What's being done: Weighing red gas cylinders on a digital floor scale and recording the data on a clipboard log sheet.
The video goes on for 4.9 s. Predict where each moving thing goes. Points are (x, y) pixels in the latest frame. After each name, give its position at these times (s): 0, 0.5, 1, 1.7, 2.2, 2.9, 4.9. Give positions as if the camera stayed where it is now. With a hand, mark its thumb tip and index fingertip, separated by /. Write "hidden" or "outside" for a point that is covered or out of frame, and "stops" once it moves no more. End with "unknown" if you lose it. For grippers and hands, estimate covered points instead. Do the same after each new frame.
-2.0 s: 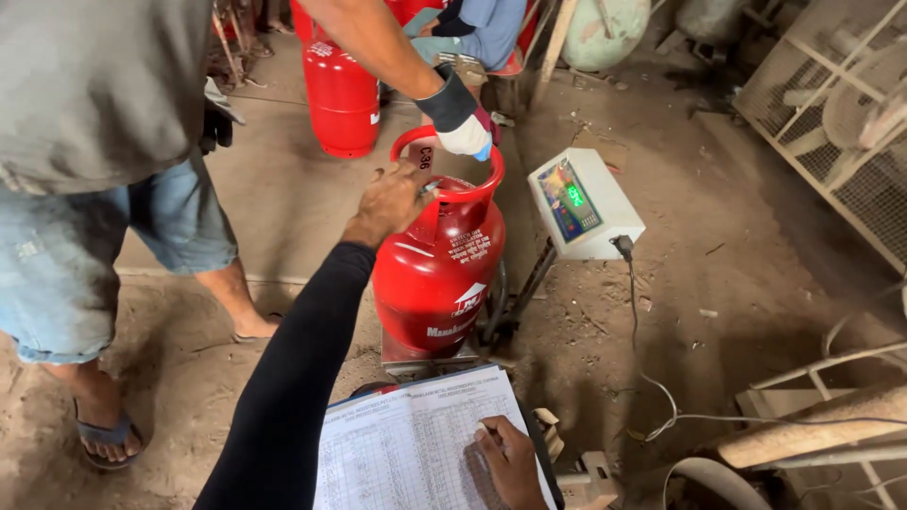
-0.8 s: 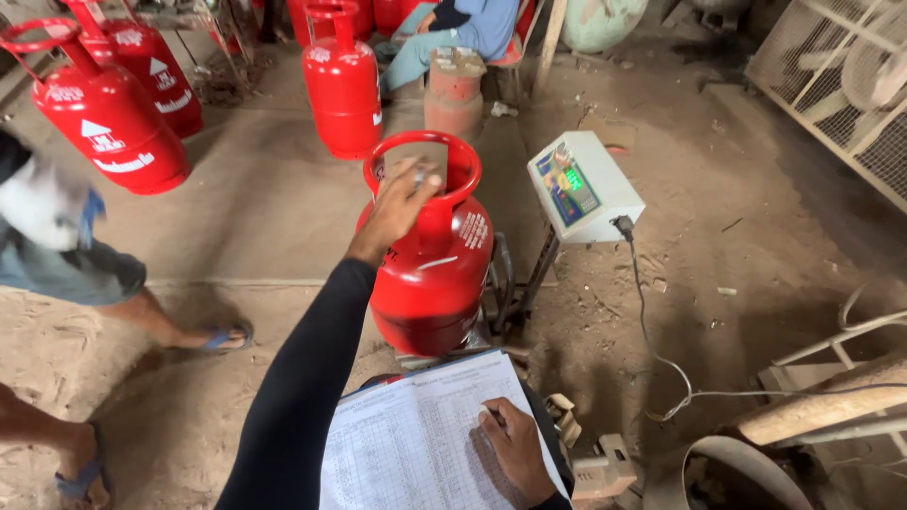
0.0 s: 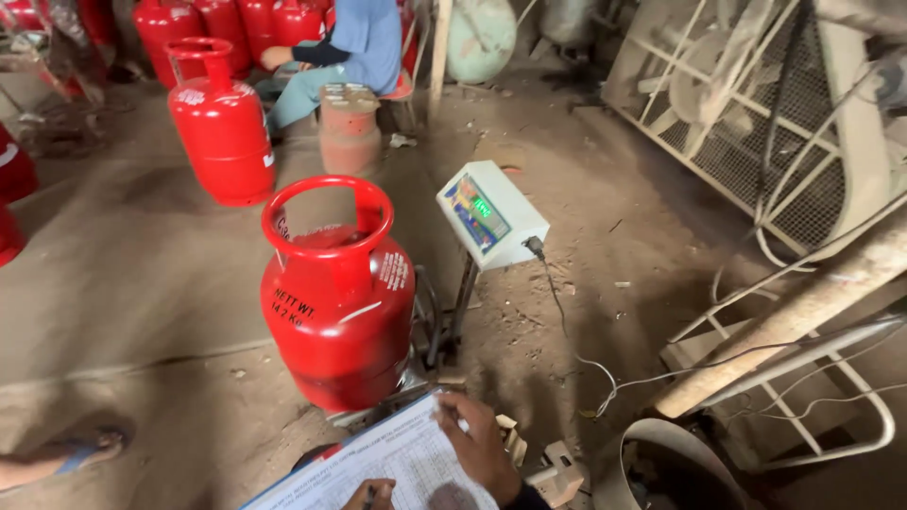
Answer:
blue clipboard with log sheets: (383, 470) (365, 482) (351, 501) outside outside outside (326, 508)
black pen: (370, 496) (380, 496) (371, 489) outside outside outside hidden
small white chalk piece: (407, 353) (380, 262) hidden hidden (316, 509) outside hidden
left hand: (387, 477)/(391, 483) (393, 480)/(400, 485) (388, 469)/(394, 477) (344, 490)/(378, 480) (341, 487)/(339, 481) (340, 491)/(336, 484) outside
right hand: (433, 413)/(432, 400) (382, 273)/(381, 270) (407, 296)/(408, 295) outside outside outside outside

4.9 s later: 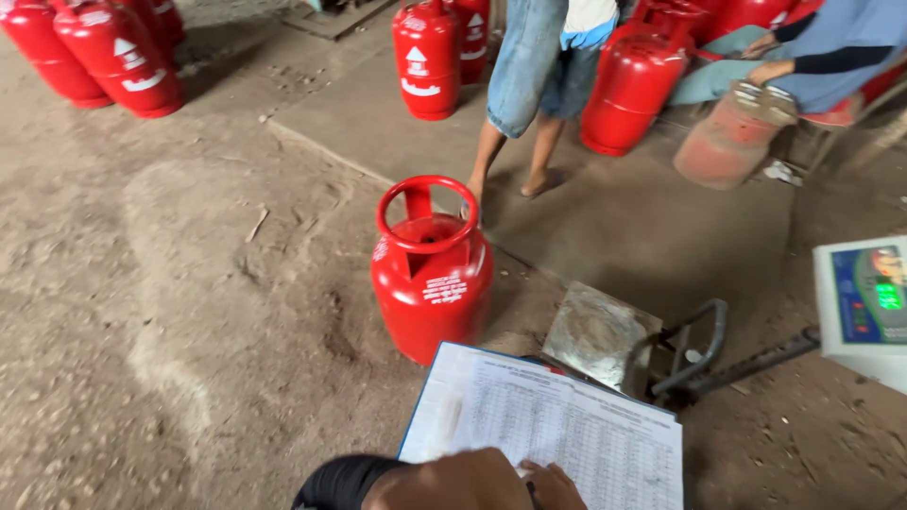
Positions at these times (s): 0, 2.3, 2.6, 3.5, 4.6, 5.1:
blue clipboard with log sheets: (546, 432) (548, 421) (554, 423) (550, 424) (547, 419) (555, 452)
left hand: (509, 494)/(523, 486) (605, 423)/(589, 434) (614, 434)/(594, 443) (616, 445)/(605, 440) unknown

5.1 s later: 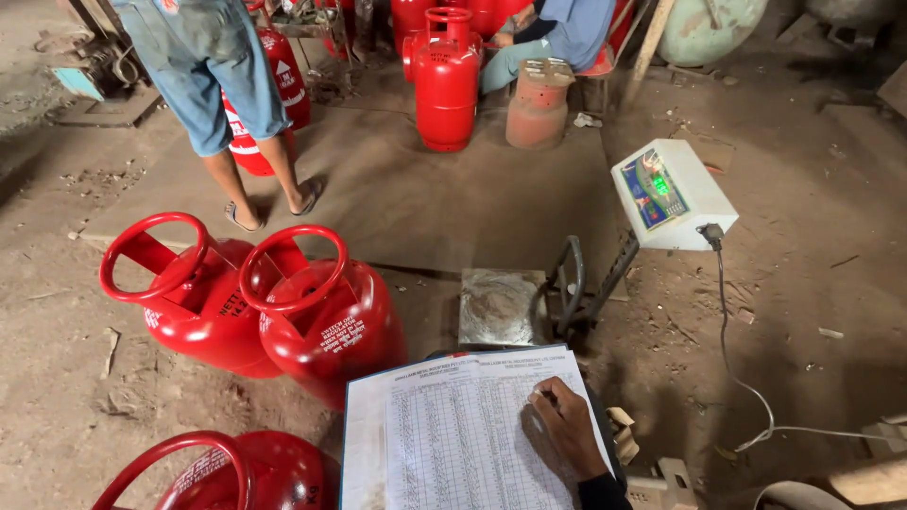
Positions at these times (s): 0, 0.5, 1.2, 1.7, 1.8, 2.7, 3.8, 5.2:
red gas cylinder: (330, 329) (330, 329) (330, 329) (330, 329) (330, 329) (330, 329) (330, 329) (500, 249)
blue clipboard with log sheets: (475, 436) (476, 441) (469, 431) (478, 430) (480, 430) (462, 442) (464, 414) (474, 406)
black pen: hidden hidden (483, 406) (477, 411) (477, 411) (479, 430) (493, 389) (503, 179)
small white chalk piece: (537, 394) (540, 396) (609, 457) (621, 474) (623, 476) (595, 463) hidden (528, 357)
right hand: (534, 396)/(535, 401) (536, 397)/(536, 401) (609, 457)/(608, 453) (622, 472)/(627, 467) (622, 473)/(627, 468) (595, 463)/(595, 458) (524, 355)/(522, 358) (523, 361)/(522, 365)

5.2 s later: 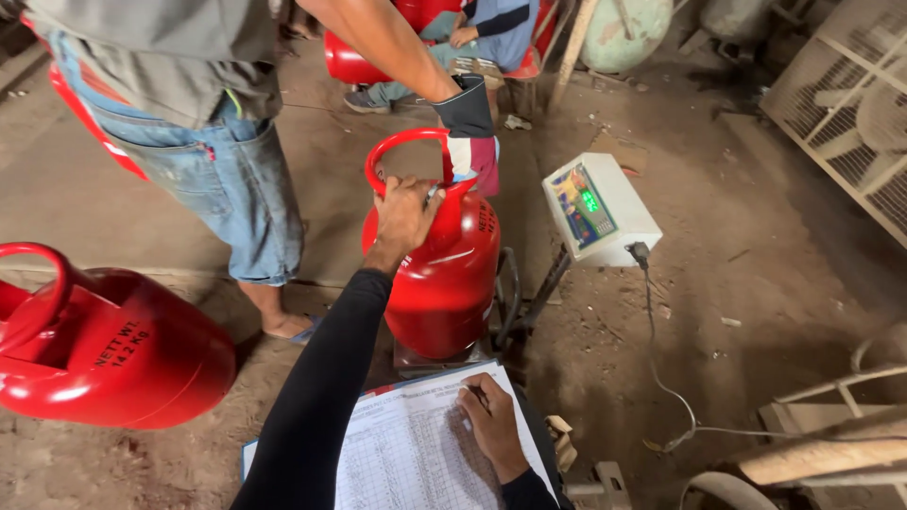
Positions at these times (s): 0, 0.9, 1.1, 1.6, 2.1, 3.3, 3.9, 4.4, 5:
blue clipboard with log sheets: (411, 446) (403, 463) (394, 458) (383, 446) (433, 436) (367, 477) stops
black pen: (429, 194) (405, 355) (400, 394) (396, 450) (398, 458) (384, 447) outside outside outside
small white chalk piece: (466, 385) (464, 386) (469, 383) (484, 374) (474, 273) (395, 417) outside hidden hidden
left hand: (442, 192)/(433, 188) (398, 226)/(392, 214) (417, 383)/(431, 404) (415, 435)/(425, 443) (417, 448)/(417, 448) (371, 411)/(403, 397) outside/(319, 489) outside/(216, 503) outside/(208, 500)
right hand: (461, 390)/(460, 394) (460, 389)/(456, 385) (462, 393)/(457, 386) (483, 383)/(480, 367) (475, 276)/(475, 274) (403, 420)/(401, 413) (406, 503)/(424, 498) outside outside

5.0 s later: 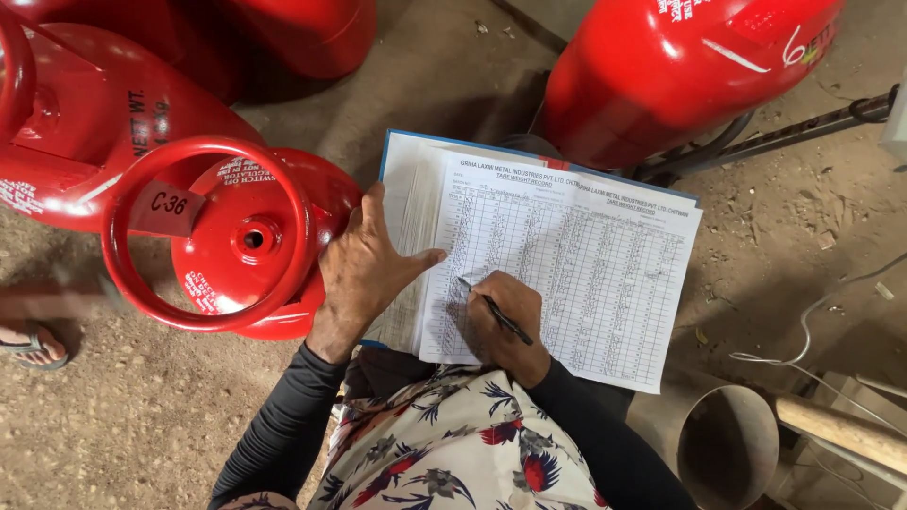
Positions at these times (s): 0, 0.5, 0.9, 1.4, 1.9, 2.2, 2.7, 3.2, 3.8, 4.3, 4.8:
blue clipboard with log sheets: (527, 262) (526, 262) (516, 268) (526, 272) (523, 284) (531, 294) (543, 302) (529, 286) (523, 249) (512, 233) (489, 225)
black pen: (496, 312) (494, 311) (522, 314) (655, 331) (680, 356) (754, 388) (556, 301) (578, 228) (609, 268) hidden hidden
small white chalk piece: hidden hidden hidden hidden (360, 237) (445, 236) (572, 235) (682, 234) (639, 229) hidden hidden
left hand: (443, 257)/(376, 183) (439, 261)/(374, 188) (425, 258)/(366, 188) (425, 235)/(372, 165) (426, 240)/(400, 184) (418, 227)/(413, 181) (553, 297)/(572, 297) (595, 234)/(612, 235) (631, 280)/(630, 265) (611, 274)/(620, 261) (623, 287)/(633, 272)
right hand: (475, 294)/(479, 296) (474, 292)/(477, 294) (496, 295)/(494, 302) (643, 308)/(638, 311) (675, 330)/(672, 329) (754, 363)/(749, 359) (562, 327)/(585, 301) (680, 241)/(675, 232) (643, 233)/(638, 228) unknown

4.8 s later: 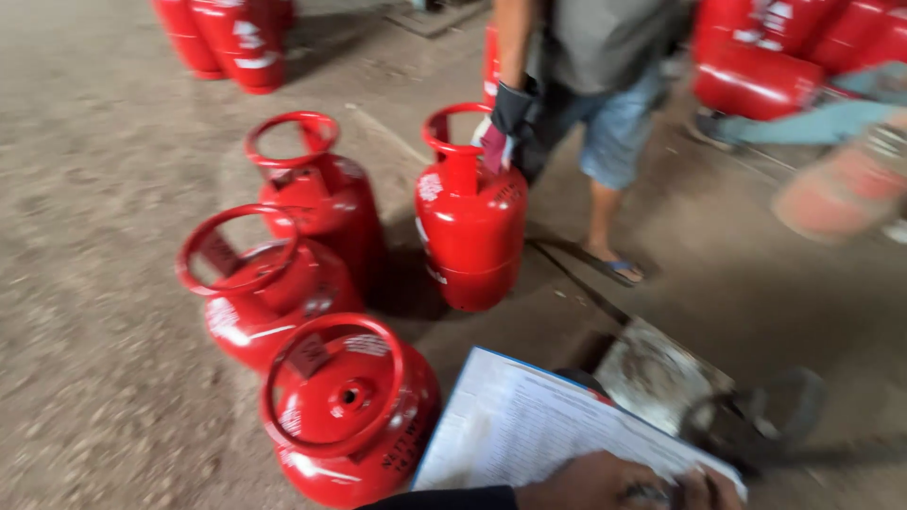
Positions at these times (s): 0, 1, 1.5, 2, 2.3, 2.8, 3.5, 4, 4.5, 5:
red gas cylinder: (471, 224) (738, 350) (739, 357) (721, 347) stops
blue clipboard with log sheets: (546, 439) (597, 497) (613, 506) (603, 498) (578, 478) (592, 491) (607, 485) (582, 472) (574, 486) (576, 490)
black pen: hidden (757, 291) (805, 309) (782, 267) (627, 422) (555, 473) (589, 494) (597, 474) (609, 477) outside
small white chalk piece: hidden (694, 490) (691, 493) (690, 488) (714, 460) (753, 415) (806, 355) (738, 382) hidden hidden
left hand: (652, 508)/(664, 498) (778, 294)/(788, 265) (804, 316)/(800, 295) (809, 292)/(810, 267) (654, 433)/(655, 460) (579, 481)/(574, 484) (618, 502)/(615, 499) (626, 483)/(621, 486) (610, 429)/(646, 460) (620, 507)/(639, 460)
right hand: (680, 484)/(679, 478) (688, 492)/(676, 489) (689, 492)/(675, 493) (687, 489)/(680, 479) (685, 496)/(680, 476) (753, 485)/(757, 467) (807, 360)/(809, 356) (750, 386)/(751, 391) (611, 487)/(623, 469) outside

